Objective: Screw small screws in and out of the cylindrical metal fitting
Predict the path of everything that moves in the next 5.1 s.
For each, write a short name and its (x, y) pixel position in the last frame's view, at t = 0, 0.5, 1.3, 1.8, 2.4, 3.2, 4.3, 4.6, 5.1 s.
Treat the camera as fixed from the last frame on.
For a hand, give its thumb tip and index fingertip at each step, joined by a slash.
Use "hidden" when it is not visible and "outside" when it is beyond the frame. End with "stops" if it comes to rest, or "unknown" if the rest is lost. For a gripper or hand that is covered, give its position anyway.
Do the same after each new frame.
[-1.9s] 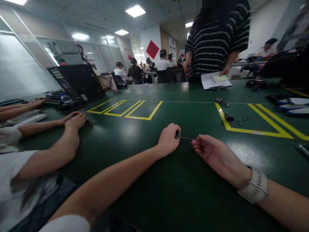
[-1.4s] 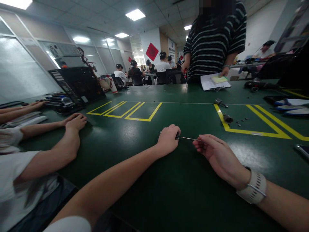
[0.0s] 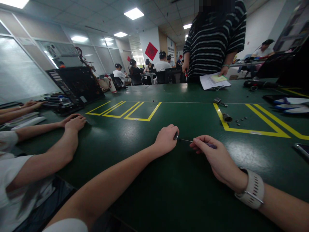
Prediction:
cylindrical metal fitting: (176, 136) (178, 137) (179, 138) (181, 138) (178, 134) (180, 139) stops
purple-handled screwdriver: (197, 142) (199, 142) (201, 141) (207, 141) (202, 141) (196, 139) (199, 142) stops
left hand: (174, 137)/(177, 136) (180, 140)/(182, 139) (182, 141)/(183, 139) (185, 141)/(185, 138) (181, 138)/(182, 136) (182, 140)/(184, 141) stops
right hand: (193, 139)/(192, 142) (193, 138)/(193, 142) (198, 137)/(197, 140) (202, 135)/(202, 138) (200, 136)/(199, 141) (198, 135)/(196, 138) (192, 142)/(191, 146) (192, 141)/(193, 147) (193, 143)/(192, 148)

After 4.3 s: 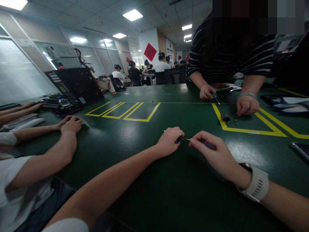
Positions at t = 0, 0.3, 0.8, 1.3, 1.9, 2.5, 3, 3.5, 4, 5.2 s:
purple-handled screwdriver: (197, 142) (198, 142) (198, 144) (194, 139) (197, 142) (194, 139) (195, 141) (194, 140) (198, 139) (200, 136)
left hand: (180, 140)/(182, 141) (181, 141)/(182, 142) (181, 141)/(183, 141) (181, 141)/(183, 142) (182, 141)/(183, 142) (181, 140)/(182, 141) (181, 141)/(183, 142) (180, 141)/(182, 141) (179, 139)/(181, 140) (177, 133)/(177, 134)
right hand: (190, 142)/(190, 146) (191, 141)/(191, 146) (191, 143)/(190, 147) (195, 135)/(195, 139) (191, 140)/(192, 146) (196, 134)/(196, 138) (193, 138)/(193, 144) (195, 135)/(195, 138) (200, 133)/(202, 137) (191, 138)/(190, 136)

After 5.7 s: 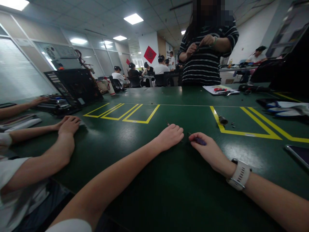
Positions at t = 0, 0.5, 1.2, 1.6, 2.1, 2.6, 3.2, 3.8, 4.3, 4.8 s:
cylindrical metal fitting: hidden (172, 132) (175, 135) (175, 135) (173, 130) (168, 125) (174, 127) (189, 144) (190, 148) (194, 153)
purple-handled screwdriver: (197, 140) (198, 136) (191, 138) (195, 138) (193, 138) (182, 161) (218, 171) (234, 163) (227, 187) (226, 192)
left hand: (180, 136)/(178, 137) (175, 136)/(175, 132) (175, 136)/(178, 136) (175, 136)/(178, 136) (178, 133)/(173, 129) (172, 127)/(168, 124) (182, 130)/(178, 125) (189, 145)/(192, 138) (193, 155)/(196, 141) (196, 160)/(201, 147)
right hand: (191, 142)/(189, 140) (195, 132)/(190, 134) (186, 139)/(181, 136) (190, 138)/(185, 138) (188, 141)/(185, 138) (183, 168)/(175, 167) (219, 178)/(205, 170) (227, 158)/(225, 165) (223, 186)/(217, 188) (222, 191)/(211, 183)

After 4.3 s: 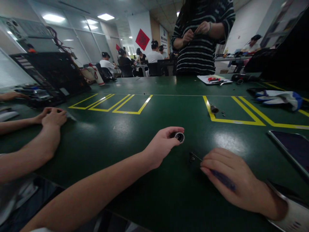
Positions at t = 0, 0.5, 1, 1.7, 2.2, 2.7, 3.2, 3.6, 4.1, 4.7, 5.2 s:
cylindrical metal fitting: (179, 137) (182, 142) (182, 145) (179, 141) (180, 140) (181, 142) (181, 142) (182, 142) stops
purple-handled screwdriver: (211, 171) (210, 175) (209, 176) (224, 156) (221, 157) (222, 147) (225, 152) (212, 168) (208, 166) (208, 169) (207, 171)
left hand: (182, 143)/(185, 130) (185, 148)/(189, 135) (183, 145)/(190, 141) (183, 145)/(184, 135) (184, 144)/(183, 136) (184, 146)/(184, 136) (183, 146)/(183, 136) (184, 145)/(184, 137) (185, 146)/(186, 139) stops
right hand: (208, 170)/(202, 172) (206, 175)/(197, 168) (205, 176)/(195, 170) (219, 153)/(216, 162) (215, 154)/(214, 165) (215, 141)/(213, 147) (218, 150)/(213, 153) (209, 172)/(200, 166) (206, 172)/(197, 165) (206, 172)/(198, 166) (205, 172)/(196, 168)

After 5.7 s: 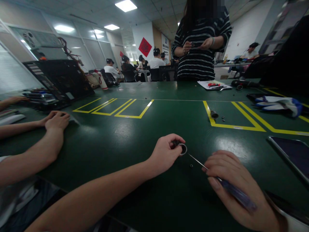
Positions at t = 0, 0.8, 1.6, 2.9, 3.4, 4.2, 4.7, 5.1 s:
cylindrical metal fitting: (182, 148) (180, 144) (184, 149) (174, 134) (160, 115) (162, 120) (165, 124) (165, 124)
purple-handled screwdriver: (218, 180) (220, 167) (207, 175) (208, 174) (190, 130) (177, 124) (175, 130) (175, 127)
left hand: (182, 147)/(186, 143) (183, 149)/(182, 138) (184, 152)/(188, 142) (175, 133)/(178, 129) (166, 120)/(163, 111) (171, 124)/(166, 120) (168, 126)/(168, 125) (170, 127)/(169, 126)
right hand: (212, 178)/(205, 177) (211, 163)/(213, 174) (204, 177)/(195, 171) (206, 179)/(195, 171) (184, 130)/(181, 132) (179, 121)/(178, 123) (170, 130)/(169, 130) (177, 124)/(174, 128)

